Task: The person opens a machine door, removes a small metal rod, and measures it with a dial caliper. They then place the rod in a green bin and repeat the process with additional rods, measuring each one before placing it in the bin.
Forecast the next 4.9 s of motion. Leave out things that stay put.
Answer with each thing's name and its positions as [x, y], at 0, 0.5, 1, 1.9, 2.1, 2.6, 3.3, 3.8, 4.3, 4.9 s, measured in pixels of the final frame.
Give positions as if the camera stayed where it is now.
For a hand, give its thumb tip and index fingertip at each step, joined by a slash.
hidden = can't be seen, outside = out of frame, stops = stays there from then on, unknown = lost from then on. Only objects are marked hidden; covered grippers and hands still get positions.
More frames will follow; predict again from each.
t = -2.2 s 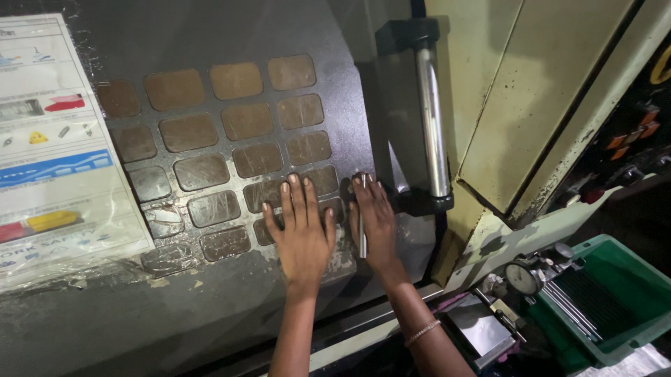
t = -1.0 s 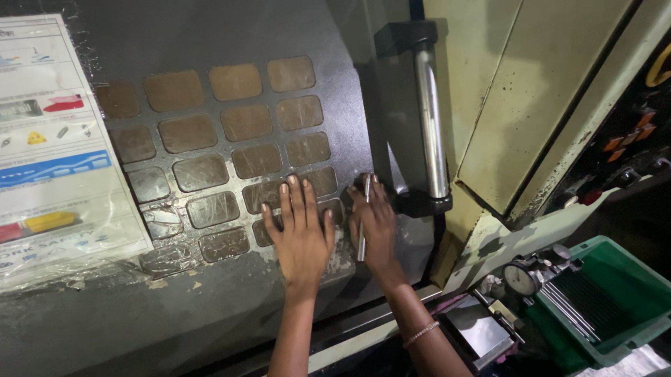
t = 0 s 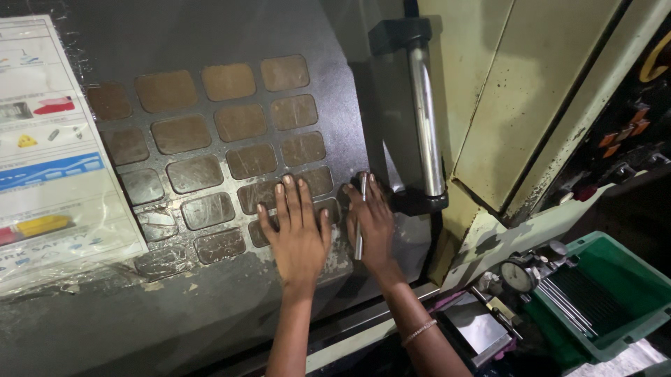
small steel rod: [361, 217] [359, 216] [361, 216] [362, 216] [362, 216] [361, 216] [362, 218] [395, 261] [424, 274] [408, 262]
left hand: [323, 210]/[300, 180] [323, 211]/[299, 182] [323, 210]/[300, 181] [324, 210]/[300, 181] [324, 210]/[300, 181] [323, 210]/[301, 181] [323, 211]/[301, 182] [323, 212]/[301, 183] [321, 213]/[300, 184] [398, 179]/[372, 154]
right hand: [351, 208]/[350, 186] [349, 209]/[348, 186] [352, 206]/[352, 184] [355, 204]/[355, 182] [355, 204]/[353, 182] [353, 205]/[353, 182] [355, 207]/[353, 185] [388, 236]/[392, 233] [422, 264]/[417, 259] [429, 261]/[413, 256]

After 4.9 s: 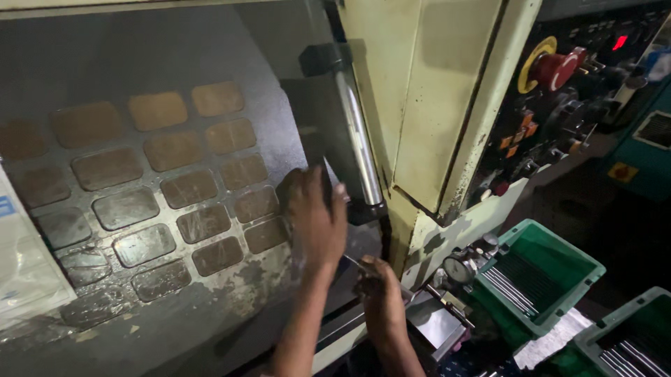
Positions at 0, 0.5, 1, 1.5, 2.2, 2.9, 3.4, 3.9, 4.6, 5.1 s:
grey sliding machine door: [126, 207] [126, 209] [125, 210] [124, 210] [124, 210] [123, 210] [123, 211] [122, 210] [122, 212] [62, 234]
small steel rod: [363, 267] [389, 278] [390, 285] [391, 284] [390, 285] [390, 286] [390, 286] [390, 286] [393, 283] [398, 291]
left hand: [340, 189]/[314, 168] [381, 173]/[374, 178] [381, 174]/[371, 173] [380, 174]/[371, 173] [381, 174]/[372, 171] [381, 175]/[372, 174] [380, 176]/[372, 173] [380, 177]/[372, 174] [379, 174]/[369, 172] [336, 193]/[323, 184]
right hand: [381, 264]/[366, 261] [403, 270]/[388, 267] [398, 275]/[383, 275] [401, 275]/[384, 273] [402, 275]/[384, 275] [402, 278]/[384, 278] [401, 279]/[384, 278] [399, 278]/[384, 278] [406, 278]/[390, 275] [406, 280]/[390, 277]

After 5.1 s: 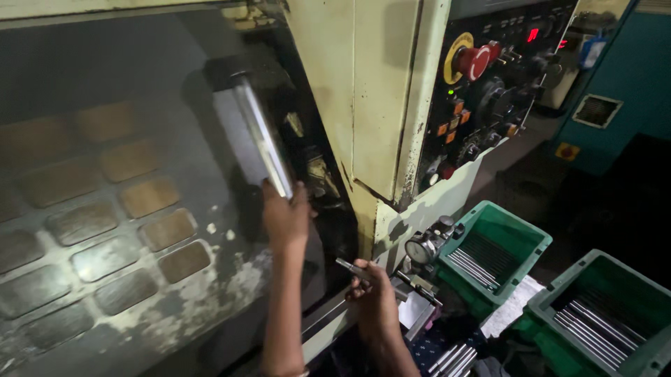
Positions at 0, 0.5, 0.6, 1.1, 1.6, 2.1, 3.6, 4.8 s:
grey sliding machine door: [10, 251] [25, 222] [15, 224] outside outside outside outside outside
small steel rod: [367, 278] [355, 275] [355, 274] [313, 272] [201, 274] [111, 248] [87, 252] [82, 250]
small steel rod: hidden hidden hidden [91, 253] [91, 253] [91, 253] [130, 237] [128, 235]
left hand: [298, 189]/[286, 182] [210, 224]/[201, 224] [187, 231]/[182, 235] [29, 315]/[38, 312] outside outside outside outside
right hand: [373, 266]/[358, 265] [365, 265]/[350, 266] [363, 264]/[349, 265] [324, 264]/[310, 267] [203, 236]/[188, 257] [86, 223]/[90, 236] [102, 228]/[111, 225] [94, 223]/[101, 220]

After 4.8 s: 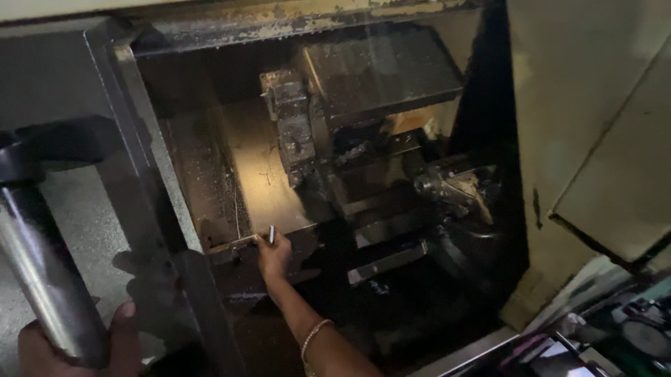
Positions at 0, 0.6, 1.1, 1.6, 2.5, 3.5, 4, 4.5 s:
grey sliding machine door: [84, 215] [69, 215] [85, 227] [141, 213] [209, 240] [255, 219] stops
small steel rod: [272, 235] [264, 230] [308, 364] outside outside [585, 358] outside outside
left hand: [129, 310]/[73, 318] [134, 309]/[93, 311] [148, 326]/[127, 297] [187, 310]/[178, 304] [528, 208]/[507, 199] [568, 218]/[520, 205] [575, 221]/[527, 205] [578, 222]/[534, 209]
right hand: [247, 219]/[253, 217] [232, 198]/[238, 212] outside outside outside outside/[574, 364] outside/[580, 368] outside

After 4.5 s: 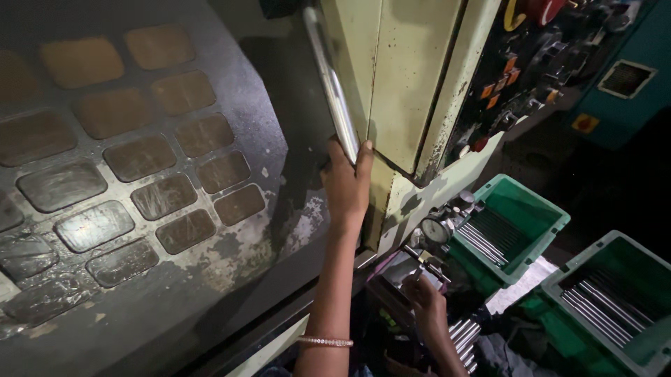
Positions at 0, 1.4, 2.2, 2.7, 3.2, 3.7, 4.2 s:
small steel rod: [425, 266] [426, 265] [427, 265] [426, 265] [449, 258] [444, 266] [365, 334]
left hand: [368, 144]/[346, 140] [368, 147]/[349, 151] [369, 145]/[350, 152] [368, 146]/[348, 146] [361, 193]/[335, 169] [379, 284]/[375, 276] [344, 295]/[363, 292]
right hand: [406, 289]/[405, 277] [409, 287]/[406, 269] [413, 281]/[413, 261] [411, 271]/[411, 256] [439, 255]/[441, 259] [444, 271]/[445, 254] [371, 344]/[369, 325]

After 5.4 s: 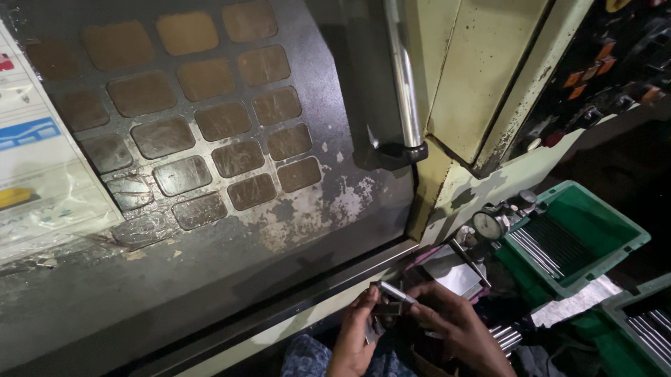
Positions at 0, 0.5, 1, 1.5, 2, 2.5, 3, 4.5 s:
small steel rod: [398, 294] [394, 299] [450, 297] [419, 291] [410, 284] [382, 301] [379, 314] [378, 306]
dark metal snap gauge: [386, 307] [387, 311] [377, 290] [356, 275] [362, 309] [367, 340] [362, 351] [361, 346]
notched steel gauge plate: [371, 333] [371, 333] [371, 333] [381, 313] [390, 313] [383, 307] [387, 312] [377, 313]
left hand: [370, 288]/[382, 291] [374, 300]/[386, 295] [357, 284]/[372, 284] [347, 281]/[358, 277] [379, 295]/[387, 304] [362, 300]/[372, 289] [374, 293]/[382, 296] [367, 286]/[365, 292]
right hand: [414, 309]/[411, 303] [408, 316]/[405, 307] [422, 295]/[417, 301] [404, 309]/[399, 310] [403, 298]/[397, 297] [399, 310]/[394, 303] [402, 320]/[394, 316] [387, 321]/[389, 311]

